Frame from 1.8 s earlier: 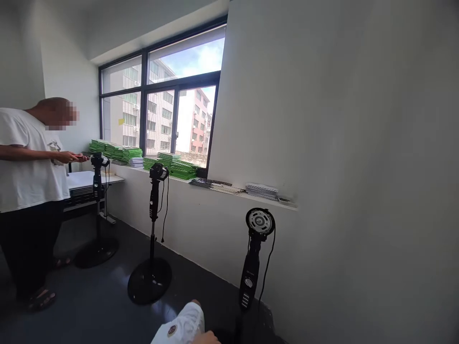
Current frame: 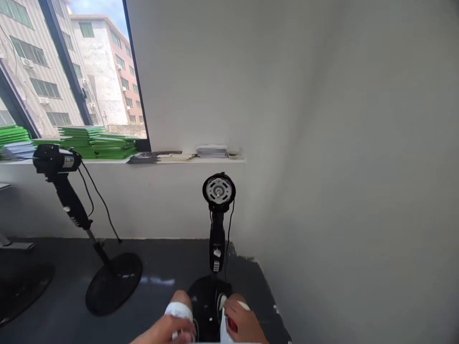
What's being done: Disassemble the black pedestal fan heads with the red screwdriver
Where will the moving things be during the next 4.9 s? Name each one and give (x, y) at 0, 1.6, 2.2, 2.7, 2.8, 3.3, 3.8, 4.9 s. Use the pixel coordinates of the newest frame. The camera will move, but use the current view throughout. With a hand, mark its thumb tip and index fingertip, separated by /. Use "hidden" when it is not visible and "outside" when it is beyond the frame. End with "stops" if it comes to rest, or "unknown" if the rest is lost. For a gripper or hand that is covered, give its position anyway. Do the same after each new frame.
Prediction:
red-handled screwdriver: hidden (234, 313) (253, 285) (248, 302) (241, 322) (249, 271) (242, 200) (239, 190)
black slotted fan motor cover: hidden hidden (205, 260) (202, 267) (203, 273) (216, 254) (217, 191) (219, 183)
left hand: (193, 311)/(194, 312) (193, 298)/(196, 300) (180, 257)/(178, 243) (183, 262)/(181, 248) (184, 260)/(183, 248) (193, 255)/(196, 244) (204, 188)/(203, 182) (209, 178)/(208, 168)

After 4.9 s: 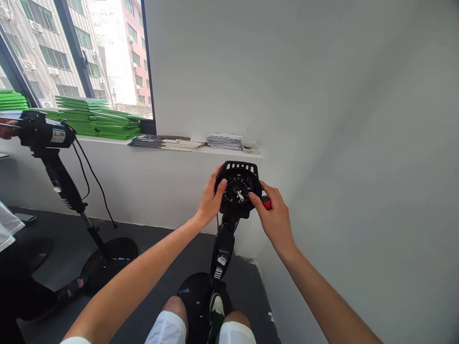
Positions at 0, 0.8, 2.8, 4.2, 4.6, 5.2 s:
red-handled screwdriver: (266, 203) (270, 205) hidden hidden hidden (330, 313)
left hand: (226, 180)/(225, 166) (227, 178)/(225, 166) (201, 337)/(198, 335) (231, 192)/(227, 190) (226, 189)/(230, 187) (226, 190)/(228, 187)

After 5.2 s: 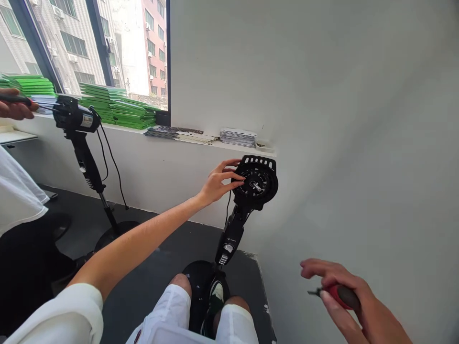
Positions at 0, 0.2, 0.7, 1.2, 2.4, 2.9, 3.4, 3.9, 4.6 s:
red-handled screwdriver: (337, 295) (305, 252) (269, 188) (259, 188) (252, 177) (258, 176) (261, 176) (258, 172) (263, 179)
left hand: (244, 183)/(245, 181) (243, 183)/(244, 181) (243, 182)/(245, 181) (244, 182)/(245, 180) (239, 179)/(242, 172) (248, 161)/(249, 152) (248, 161)/(253, 156) (239, 165)/(247, 166) (241, 165)/(249, 167)
right hand: (322, 285)/(316, 277) (299, 256)/(288, 234) (266, 193)/(269, 180) (256, 192)/(253, 178) (246, 179)/(258, 173) (253, 178)/(268, 170) (257, 181)/(260, 163) (255, 176)/(264, 166) (255, 181)/(267, 179)

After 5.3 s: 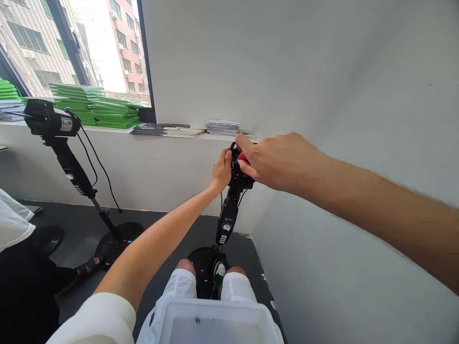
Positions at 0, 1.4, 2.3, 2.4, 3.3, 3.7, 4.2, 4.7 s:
red-handled screwdriver: (242, 158) (252, 154) (254, 156) (251, 158) (247, 158) (243, 165) (246, 153) (246, 159)
right hand: (243, 160)/(245, 153) (246, 156)/(258, 156) (245, 153)/(261, 154) (244, 161)/(252, 156) (245, 160)/(253, 152) (239, 162)/(252, 161) (244, 153)/(258, 155) (242, 162)/(251, 154)

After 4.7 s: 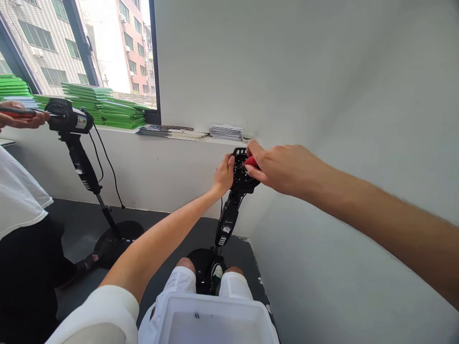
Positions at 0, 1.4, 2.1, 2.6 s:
red-handled screwdriver: (250, 162) (256, 171) (267, 286) (235, 277)
left hand: (231, 157)/(237, 156) (232, 157)/(236, 157) (160, 305)/(163, 299) (174, 323)/(186, 312)
right hand: (247, 165)/(255, 158) (250, 170)/(260, 167) (277, 285)/(277, 291) (238, 269)/(236, 276)

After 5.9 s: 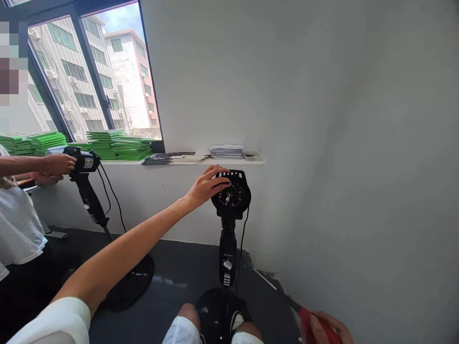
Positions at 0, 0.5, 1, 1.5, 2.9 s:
red-handled screwdriver: hidden (263, 197) (253, 195) (235, 181) (231, 161)

